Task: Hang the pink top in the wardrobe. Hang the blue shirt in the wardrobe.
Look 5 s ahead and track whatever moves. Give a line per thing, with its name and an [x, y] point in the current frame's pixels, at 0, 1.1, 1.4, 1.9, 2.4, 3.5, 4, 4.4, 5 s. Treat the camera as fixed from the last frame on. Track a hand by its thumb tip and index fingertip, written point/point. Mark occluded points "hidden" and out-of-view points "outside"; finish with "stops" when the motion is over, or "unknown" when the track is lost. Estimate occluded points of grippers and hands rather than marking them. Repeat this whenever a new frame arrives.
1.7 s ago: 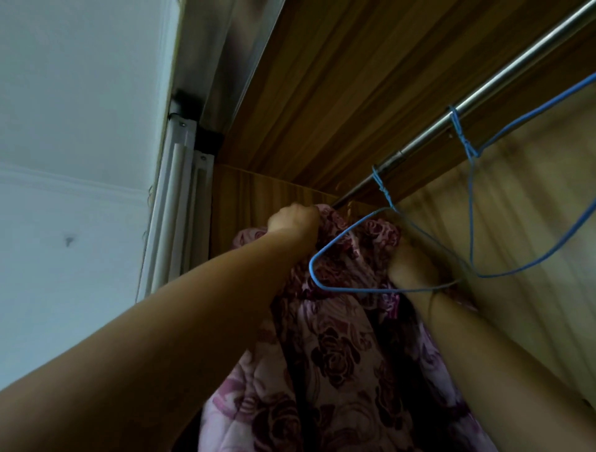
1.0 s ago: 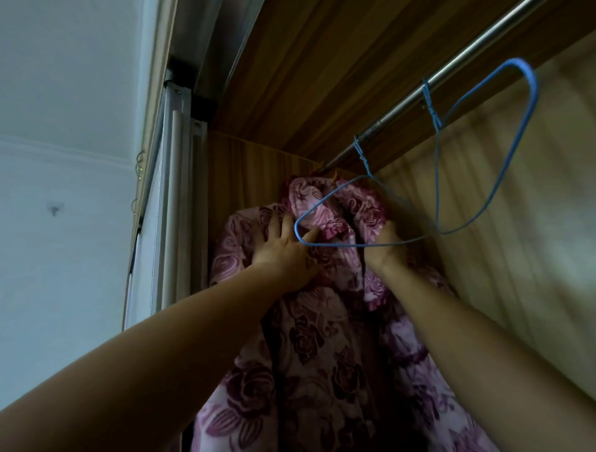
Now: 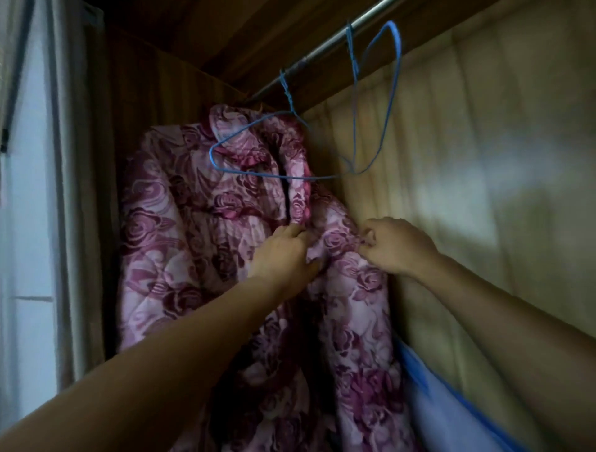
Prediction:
left hand: [320, 259]/[309, 238] outside unknown

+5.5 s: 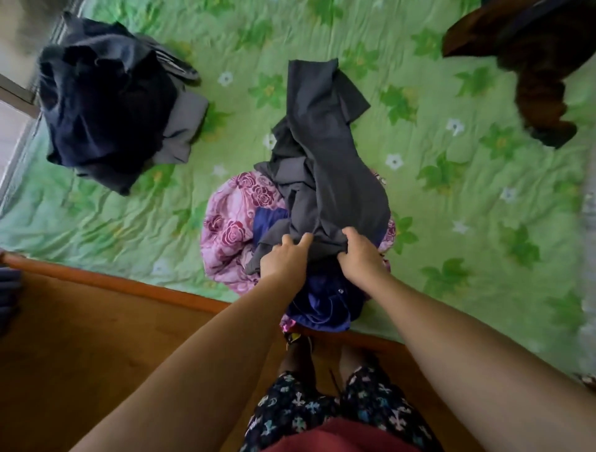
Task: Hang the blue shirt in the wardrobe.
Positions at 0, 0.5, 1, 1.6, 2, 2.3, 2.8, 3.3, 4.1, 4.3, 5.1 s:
blue button-up shirt: [324, 296] [324, 296] [324, 296] [323, 242] [319, 244] [340, 194] [445, 144] outside hidden hidden hidden
dark gray trousers: [321, 177] [296, 91] [299, 141] stops
left hand: [297, 264]/[308, 234] [260, 63]/[252, 56] [254, 135]/[243, 106] [311, 284]/[295, 260] [313, 282]/[308, 261] [326, 243]/[324, 234] outside outside unknown
right hand: [340, 251]/[343, 232] [291, 23]/[286, 16] [322, 136]/[328, 106] [346, 248]/[345, 234] [349, 212]/[346, 206] [377, 124]/[378, 115] [536, 77]/[544, 80] outside unknown

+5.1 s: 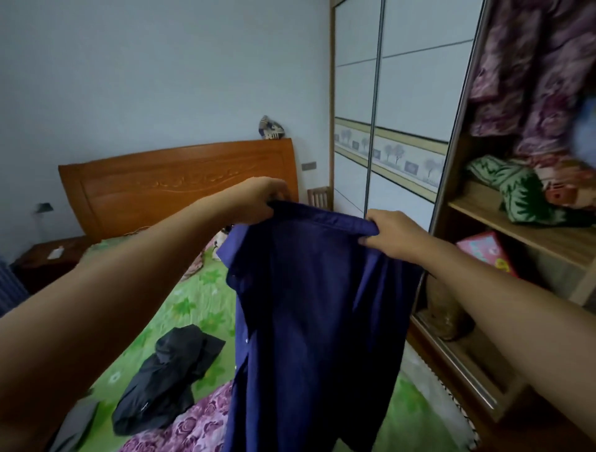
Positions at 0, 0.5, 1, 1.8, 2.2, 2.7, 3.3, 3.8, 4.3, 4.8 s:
blue button-up shirt: [312, 322] [399, 291] [427, 256] outside outside outside [582, 213] [560, 192] [555, 159] [570, 127]
left hand: [264, 208]/[288, 203] [308, 179]/[316, 180] [365, 155]/[369, 151] outside/[582, 224] outside/[583, 219] [563, 186]/[542, 204] [534, 160]/[517, 178] [536, 141]/[521, 157] [566, 131]/[551, 139] [579, 79]/[566, 93]
right hand: [359, 243]/[372, 235] [488, 175]/[477, 163] outside outside outside outside [589, 152]/outside [583, 147]/[572, 160] outside outside

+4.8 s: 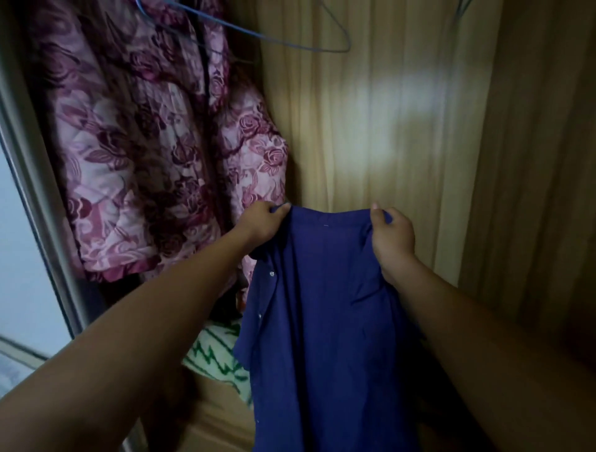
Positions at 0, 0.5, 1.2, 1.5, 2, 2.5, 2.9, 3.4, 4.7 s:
blue button-up shirt: [331, 331] [305, 268] [310, 353] [304, 308] stops
blue wire hanger: [196, 33] [196, 33] [196, 33] [196, 33] [196, 33] [196, 33] outside [173, 0] [252, 298]
left hand: [287, 204]/[279, 224] [281, 165]/[271, 181] [280, 293]/[270, 290] [281, 218]/[267, 225] [254, 34]/[254, 40] outside outside outside [264, 258]/[254, 267]
right hand: [375, 203]/[375, 227] [364, 150]/[367, 171] [328, 292]/[340, 294] [313, 209]/[326, 206] [302, 71]/[314, 70] [309, 82]/[315, 82] [316, 101]/[322, 99] [294, 128]/[300, 125] [337, 284]/[340, 276]

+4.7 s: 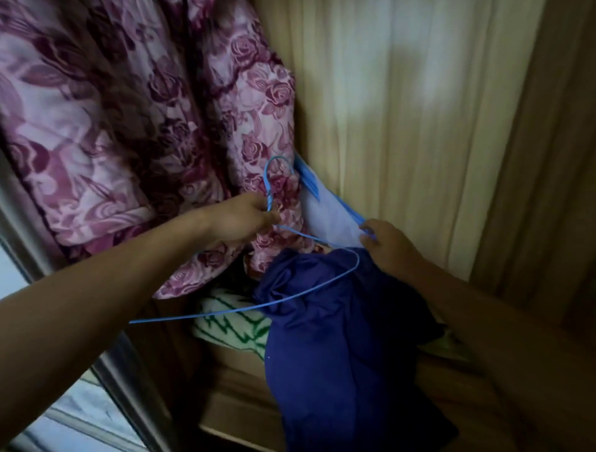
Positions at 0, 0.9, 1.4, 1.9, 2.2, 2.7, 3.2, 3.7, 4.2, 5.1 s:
blue button-up shirt: [345, 349] [347, 296] [358, 282] [368, 263] [366, 261] [356, 239] [358, 198] [283, 140] [161, 82] [187, 10]
blue wire hanger: [270, 261] [300, 242] [326, 220] [351, 182] [354, 164] [376, 153] [361, 101] [272, 18] outside outside
left hand: [281, 215]/[271, 225] [312, 192]/[312, 200] [335, 168]/[341, 173] [291, 237]/[307, 224] [318, 250]/[329, 236] [267, 126]/[278, 123] [315, 95]/[326, 48] outside outside outside
right hand: [361, 239]/[362, 230] [357, 178]/[363, 189] [357, 162]/[365, 174] [379, 121]/[400, 143] [383, 100]/[404, 127] [398, 106]/[422, 115] [400, 28]/[405, 63] [349, 35]/[359, 10] [194, 19]/outside [252, 16]/outside

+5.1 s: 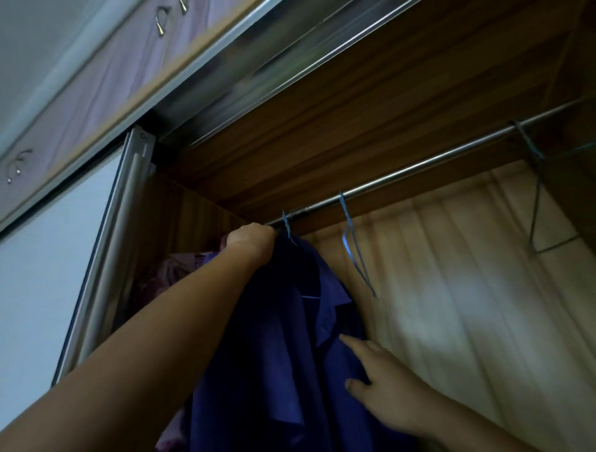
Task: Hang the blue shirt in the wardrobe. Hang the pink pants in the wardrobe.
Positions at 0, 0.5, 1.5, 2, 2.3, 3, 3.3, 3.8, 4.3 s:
blue button-up shirt: [284, 359] [299, 408] outside outside hidden hidden hidden hidden hidden
blue wire hanger: [294, 261] [291, 274] hidden hidden hidden hidden hidden hidden hidden
left hand: [261, 241]/[270, 240] [265, 286]/[257, 264] outside unknown
right hand: [343, 375]/[338, 326] [371, 399]/[366, 389] outside unknown

